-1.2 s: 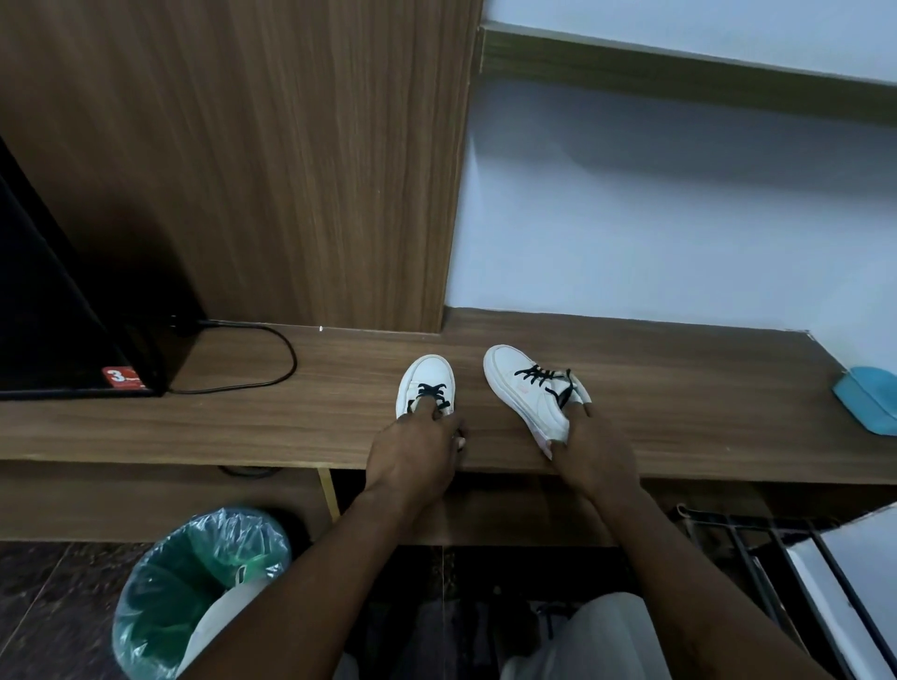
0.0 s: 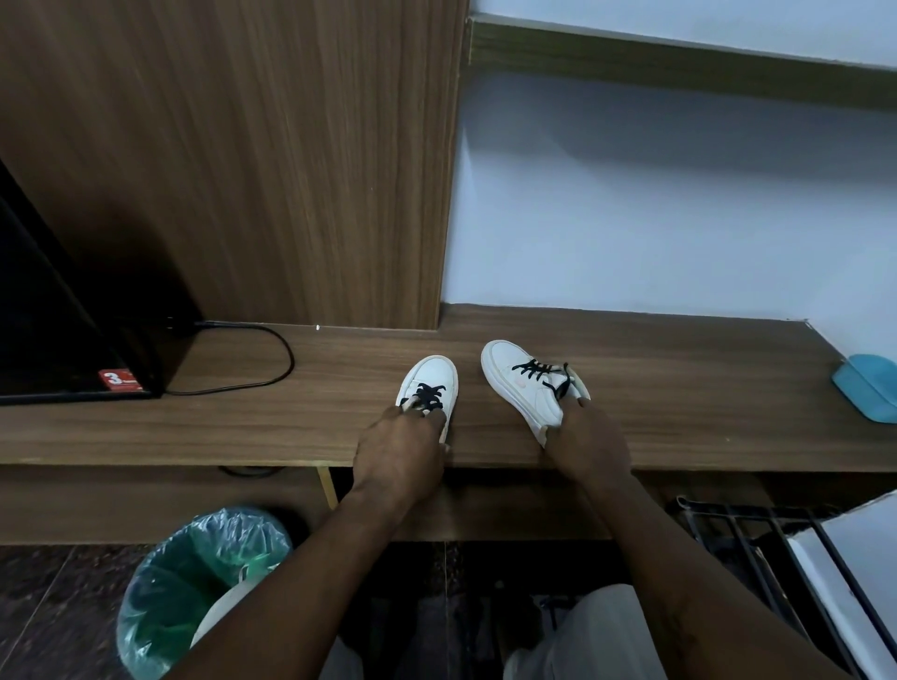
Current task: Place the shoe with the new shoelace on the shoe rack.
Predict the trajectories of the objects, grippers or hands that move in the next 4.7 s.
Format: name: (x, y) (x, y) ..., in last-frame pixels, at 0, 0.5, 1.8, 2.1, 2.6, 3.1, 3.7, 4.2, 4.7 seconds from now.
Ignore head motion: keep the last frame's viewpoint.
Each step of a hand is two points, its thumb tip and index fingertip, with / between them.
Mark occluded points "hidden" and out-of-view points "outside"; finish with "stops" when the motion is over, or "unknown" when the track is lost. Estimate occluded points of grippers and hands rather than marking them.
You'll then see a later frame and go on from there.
white sneaker with black laces: (426, 402) (426, 415) (422, 407) (420, 401) (457, 395) (647, 439) (870, 626) (863, 632) (858, 634)
white sneaker with black laces: (534, 387) (534, 387) (530, 391) (527, 388) (529, 394) (698, 487) outside outside outside
left hand: (449, 439)/(431, 427) (401, 426)/(405, 418) (422, 469)/(422, 419) (420, 467)/(421, 409) (456, 447)/(464, 393) (636, 507)/(655, 448) (819, 649)/(828, 635) (809, 649)/(810, 641) (786, 643)/(803, 619)
right hand: (542, 423)/(561, 401) (547, 428)/(561, 398) (544, 430)/(556, 387) (537, 425)/(555, 376) (547, 451)/(538, 396) (663, 523)/(682, 505) outside outside outside

